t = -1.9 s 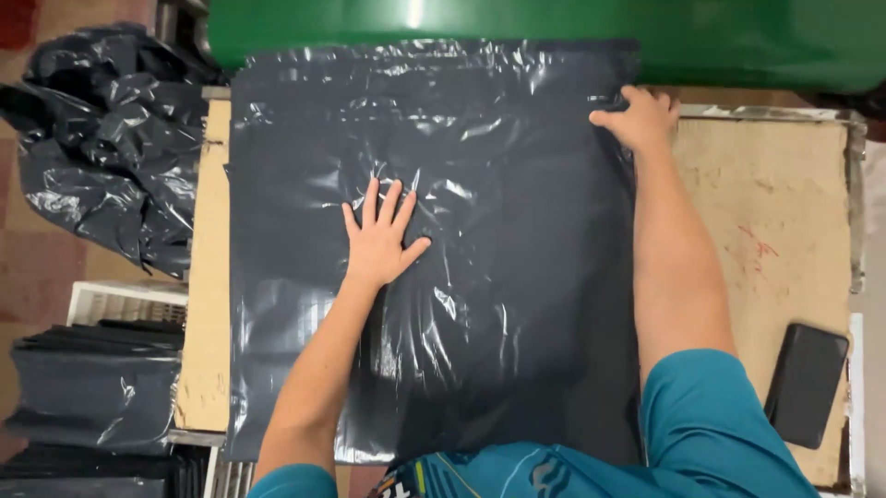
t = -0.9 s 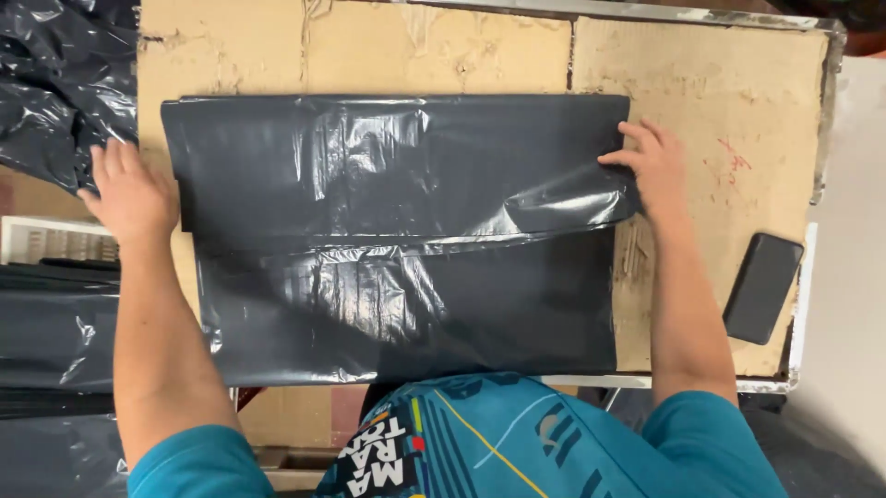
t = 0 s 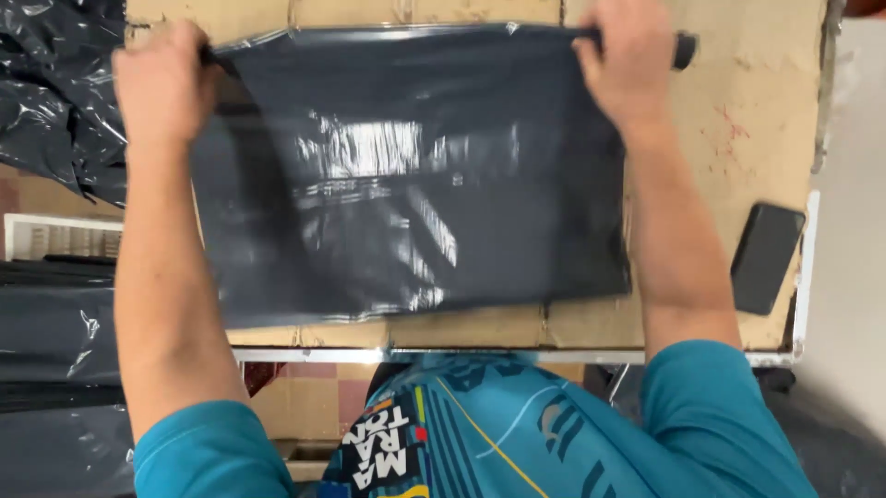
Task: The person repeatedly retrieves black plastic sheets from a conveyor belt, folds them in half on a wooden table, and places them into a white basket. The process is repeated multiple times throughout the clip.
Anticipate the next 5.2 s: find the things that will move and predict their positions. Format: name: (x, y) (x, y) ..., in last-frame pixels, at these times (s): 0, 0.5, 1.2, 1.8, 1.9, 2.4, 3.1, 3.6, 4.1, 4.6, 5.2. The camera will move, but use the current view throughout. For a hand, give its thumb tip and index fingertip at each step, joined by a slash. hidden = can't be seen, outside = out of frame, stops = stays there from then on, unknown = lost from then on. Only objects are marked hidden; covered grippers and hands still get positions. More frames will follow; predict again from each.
black plastic sheet: (413, 173) (404, 228) (423, 236) (426, 236) (421, 239) (449, 302) (520, 252) (525, 265) (509, 250) (421, 272) outside
left hand: (216, 77)/(196, 59) (282, 301)/(284, 273) (385, 214)/(363, 174) (328, 292)/(328, 263) (323, 293)/(326, 282) (400, 217)/(405, 232) (421, 221)/(403, 225) (465, 201)/(443, 195) (520, 158)/(513, 136) (326, 282)/(320, 272) outside
right hand: (577, 44)/(591, 40) (574, 262)/(573, 262) (454, 202)/(480, 160) (404, 292)/(395, 246) (378, 309)/(367, 265) (449, 327)/(438, 324) (506, 319)/(506, 312) (528, 265)/(561, 228) (516, 264)/(549, 227) (495, 220)/(506, 182) (99, 391)/(76, 370)

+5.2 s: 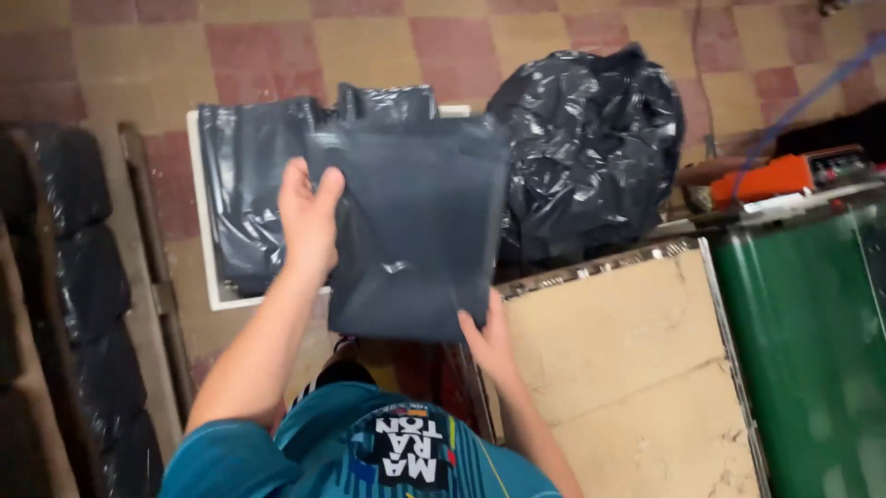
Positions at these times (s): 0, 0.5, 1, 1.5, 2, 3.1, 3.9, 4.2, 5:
black plastic sheet: (411, 228) (388, 155) (381, 162) (387, 172) (389, 153) stops
black plastic sheet: outside outside outside outside outside outside (798, 345) (788, 374) (595, 497)
left hand: (336, 173)/(326, 170) (340, 87)/(334, 90) (427, 149)/(416, 99) (448, 143)/(425, 103) (520, 330)/(525, 299) (593, 438)/(599, 414) (777, 386)/(758, 384) (764, 441)/(748, 432) outside
right hand: (464, 312)/(475, 285) (436, 195)/(443, 178) (428, 210)/(450, 185) (498, 273)/(526, 250) (587, 477)/(623, 476) outside outside outside outside

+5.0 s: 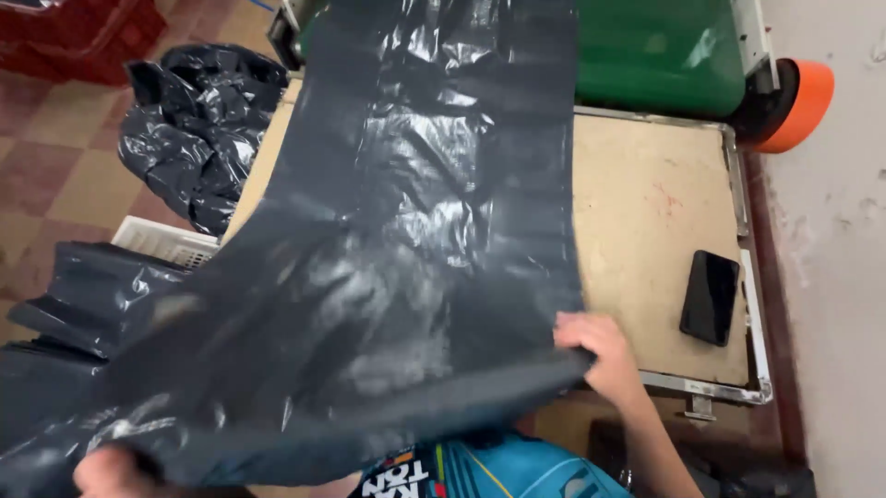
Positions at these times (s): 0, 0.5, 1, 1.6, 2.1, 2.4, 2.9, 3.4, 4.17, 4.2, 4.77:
black plastic sheet: (395, 242) (426, 160) (431, 163) (418, 158) (413, 170) (413, 187) (421, 201) (426, 221) (433, 236) (433, 235) (420, 265)
left hand: (153, 309)/(152, 301) (291, 44)/(258, 13) (281, 236)/(260, 239) (273, 224)/(268, 230) (271, 229)/(263, 240) (269, 248)/(257, 261) (282, 262)/(278, 244) (403, 205)/(384, 171) (437, 157)/(428, 132) (436, 157)/(428, 132) (334, 185)/(329, 173)
right hand: (555, 346)/(556, 343) (583, 175)/(593, 178) (553, 250)/(571, 252) (556, 252)/(586, 251) (563, 242)/(592, 240) (579, 274)/(592, 263) (541, 286)/(550, 266) (540, 163)/(557, 142) (548, 103)/(569, 108) (551, 101)/(568, 103) (574, 170)/(568, 170)

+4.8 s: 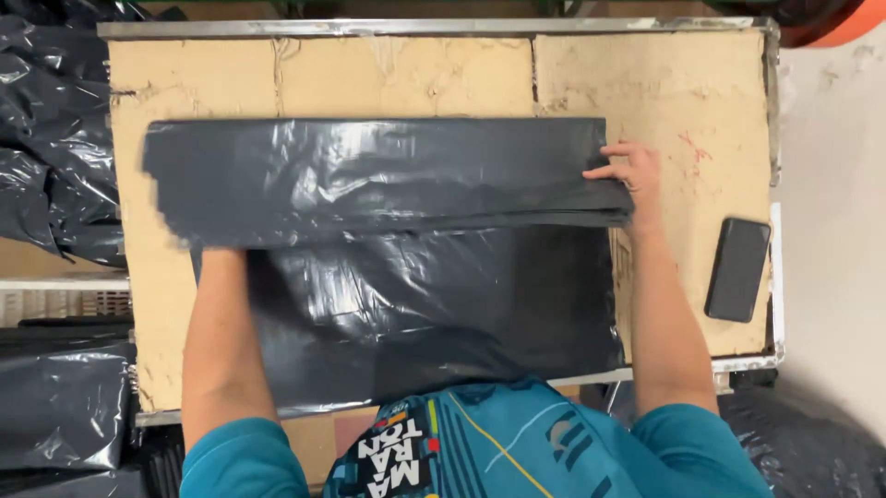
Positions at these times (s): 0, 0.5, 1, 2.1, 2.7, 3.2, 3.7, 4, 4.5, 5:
black plastic sheet: (395, 256) (404, 264) (415, 267) (412, 269) (420, 275) (429, 275) (424, 285) (456, 335) (507, 272) (525, 292)
left hand: (259, 205)/(245, 183) (158, 198)/(142, 172) (223, 159)/(218, 151) (280, 371)/(250, 358) (335, 319)/(284, 285) (328, 270)/(282, 234) (325, 376)/(322, 371) (409, 335)/(409, 338) (412, 281)/(399, 289) (452, 271)/(436, 274)
right hand: (593, 170)/(585, 170) (627, 164)/(595, 159) (545, 133)/(540, 118) (580, 307)/(577, 298) (503, 276)/(539, 235) (517, 236)/(560, 195) (363, 382)/(357, 342) (400, 411)/(399, 397) (499, 353)/(496, 332) (567, 319)/(563, 307)

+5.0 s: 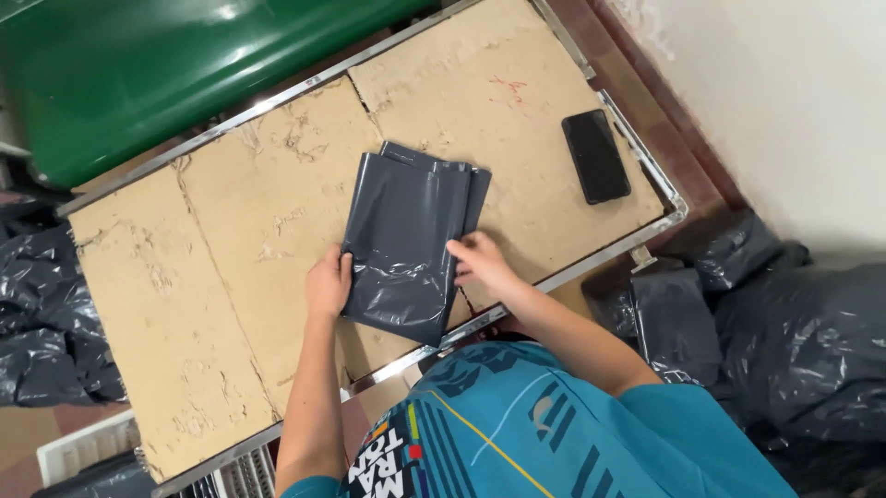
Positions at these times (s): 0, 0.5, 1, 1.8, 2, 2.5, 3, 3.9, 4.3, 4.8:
black plastic sheet: (411, 242) (419, 238) (410, 236) outside outside outside outside outside stops
left hand: (348, 253)/(342, 263) (367, 219)/(350, 216) (382, 222)/(371, 215) outside outside outside outside outside outside (274, 347)/(236, 336)
right hand: (447, 245)/(457, 244) (461, 240)/(469, 236) (454, 240)/(457, 229) outside outside outside/(63, 497) outside outside (246, 368)/(238, 349) (400, 270)/(408, 223)

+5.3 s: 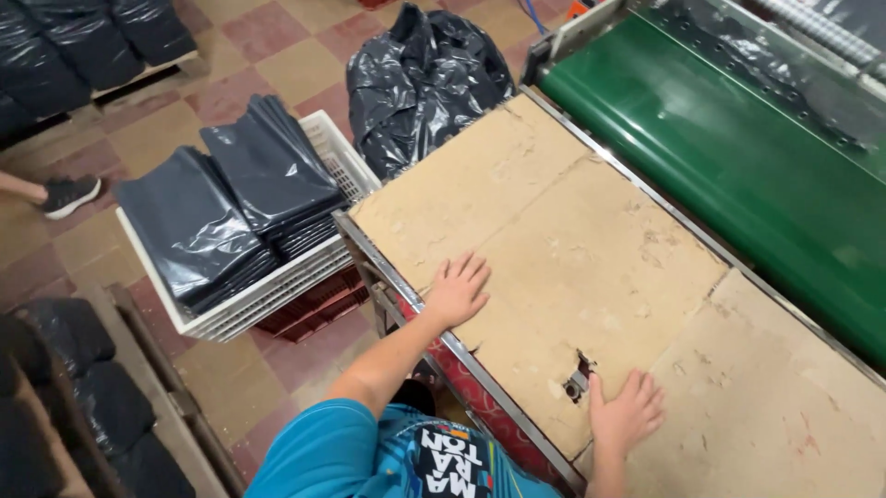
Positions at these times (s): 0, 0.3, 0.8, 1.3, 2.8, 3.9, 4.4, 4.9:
black plastic sheet: (796, 58) (796, 58) (796, 58) (796, 58) hidden (675, 132) (611, 185) (529, 278)
left hand: (488, 294)/(489, 267) (488, 298)/(490, 271) (491, 298)/(493, 271) (490, 299)/(492, 272) (516, 293)/(527, 267) (596, 151)/(607, 161) (531, 193)/(535, 193) unknown
right hand: (593, 377)/(637, 371) (596, 378)/(637, 373) (599, 377)/(640, 373) (596, 379)/(638, 374) (531, 302)/(555, 284) (541, 302)/(559, 284) (684, 359)/(747, 377) outside

